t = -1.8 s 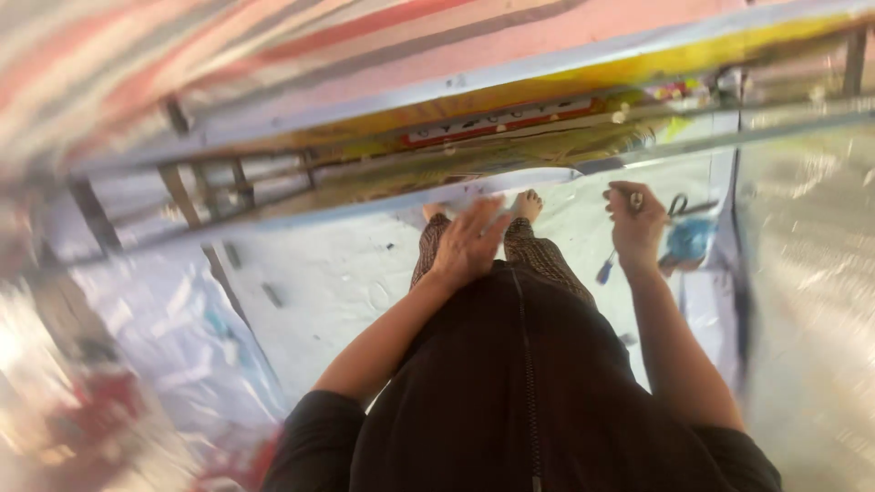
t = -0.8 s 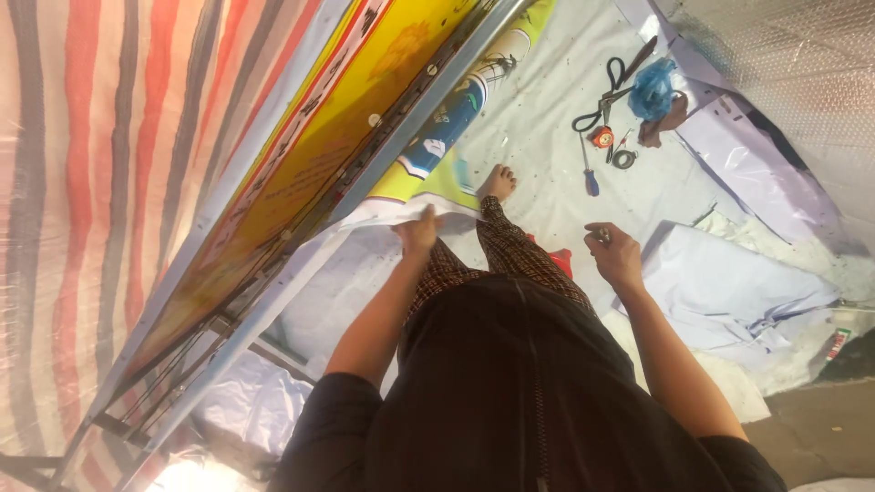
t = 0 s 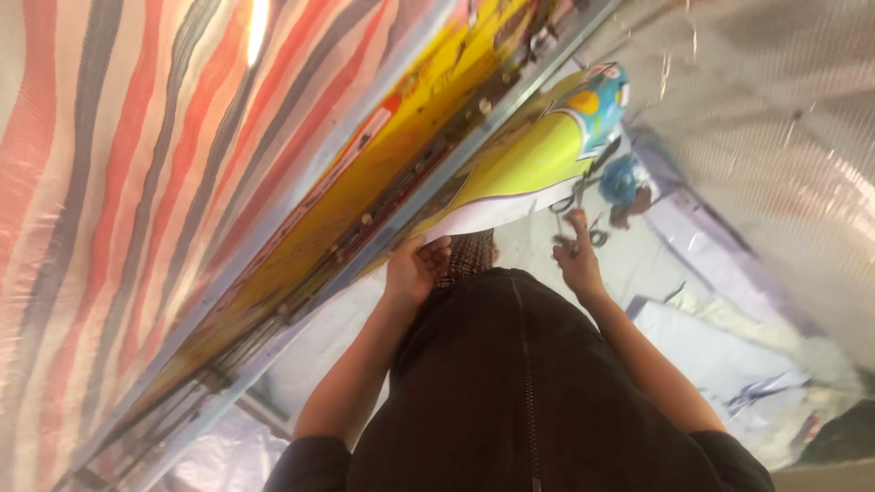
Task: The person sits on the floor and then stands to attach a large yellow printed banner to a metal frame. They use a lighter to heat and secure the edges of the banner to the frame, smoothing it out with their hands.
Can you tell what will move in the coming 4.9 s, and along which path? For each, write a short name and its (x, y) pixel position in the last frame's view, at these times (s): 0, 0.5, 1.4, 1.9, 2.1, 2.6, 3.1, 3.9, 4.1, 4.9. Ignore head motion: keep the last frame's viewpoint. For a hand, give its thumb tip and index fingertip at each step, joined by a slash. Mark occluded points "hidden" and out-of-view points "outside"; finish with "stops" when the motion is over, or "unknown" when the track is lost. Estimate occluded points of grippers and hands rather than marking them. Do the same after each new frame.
yellow-green printed banner: (458, 198) (402, 208) (464, 175) (447, 193) (440, 204) (446, 188) (425, 212) (428, 208) (427, 209) (423, 219)
small lighter: (563, 243) (611, 187) (718, 60) (705, 64) (694, 69) (708, 21) (699, 0) (661, 28) (650, 33) (626, 57)
left hand: (420, 234)/(436, 235) (403, 232)/(420, 233) (583, 129)/(569, 160) (622, 78)/(615, 76) (612, 72)/(623, 75) (610, 61)/(624, 64) (556, 119)/(536, 116) (560, 101)/(545, 112) (560, 100)/(546, 113) (529, 135)/(522, 139)
right hand: (555, 246)/(573, 216) (504, 189)/(515, 181) (696, 70)/(684, 57) (679, 73)/(663, 64) (675, 70)/(664, 49) (674, 19)/(691, 13) outside (629, 34)/(643, 20) (621, 30)/(638, 17) (612, 55)/(612, 57)

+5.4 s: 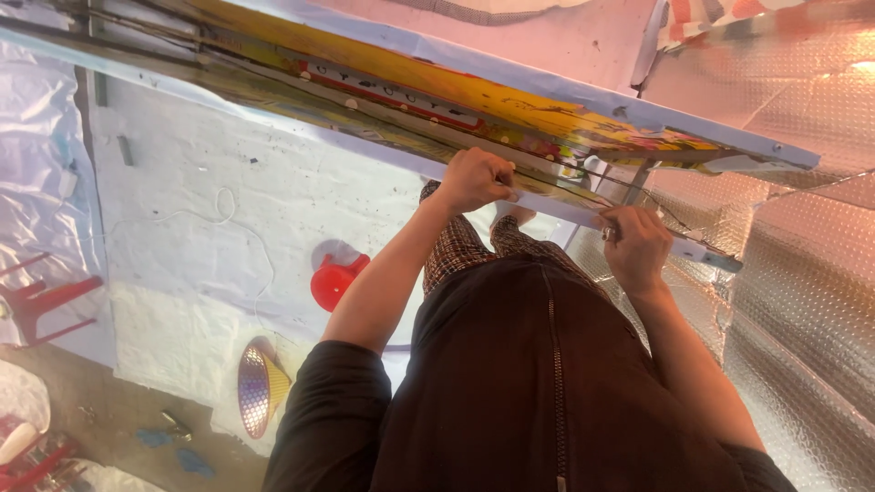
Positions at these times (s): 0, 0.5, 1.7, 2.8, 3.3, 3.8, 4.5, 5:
yellow-green printed banner: (376, 134) (376, 139) (373, 154) (398, 148) (405, 147) (407, 142) (425, 149) (440, 151)
small lighter: (608, 232) (608, 229) (583, 246) (489, 228) (500, 220) (499, 220) (597, 245) (558, 236)
left hand: (512, 198)/(508, 192) (517, 198)/(511, 189) (279, 149)/(280, 137) (291, 154)/(293, 143) (398, 193)/(394, 170) (436, 197)/(425, 182) (471, 209)/(460, 194) (473, 205)/(465, 189)
right hand: (607, 225)/(605, 221) (606, 225)/(607, 219) (580, 228)/(580, 228) (485, 201)/(488, 207) (497, 199)/(496, 204) (495, 200)/(498, 201) (586, 224)/(602, 210) (560, 217)/(570, 218)

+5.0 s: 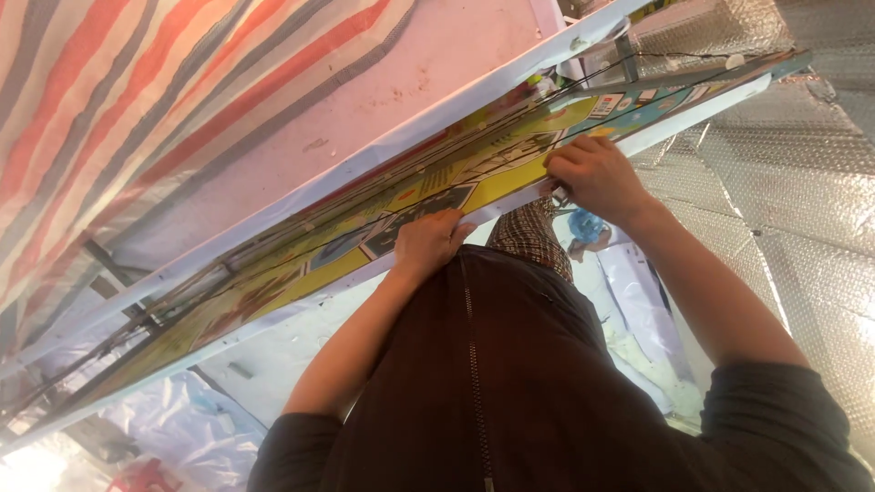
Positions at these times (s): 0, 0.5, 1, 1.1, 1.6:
yellow-green printed banner: (410, 216) (423, 215) (469, 198) (469, 200) (483, 198)
small lighter: (559, 195) (573, 186) (710, 136) (749, 122) (832, 104)
left hand: (470, 230)/(458, 219) (486, 215)/(475, 212) (550, 197)/(536, 190) (549, 197)/(535, 191) (535, 199)/(524, 193)
right hand: (548, 179)/(556, 173) (567, 177)/(574, 173) (685, 123)/(677, 106) (729, 115)/(720, 89) (819, 91)/(808, 74)

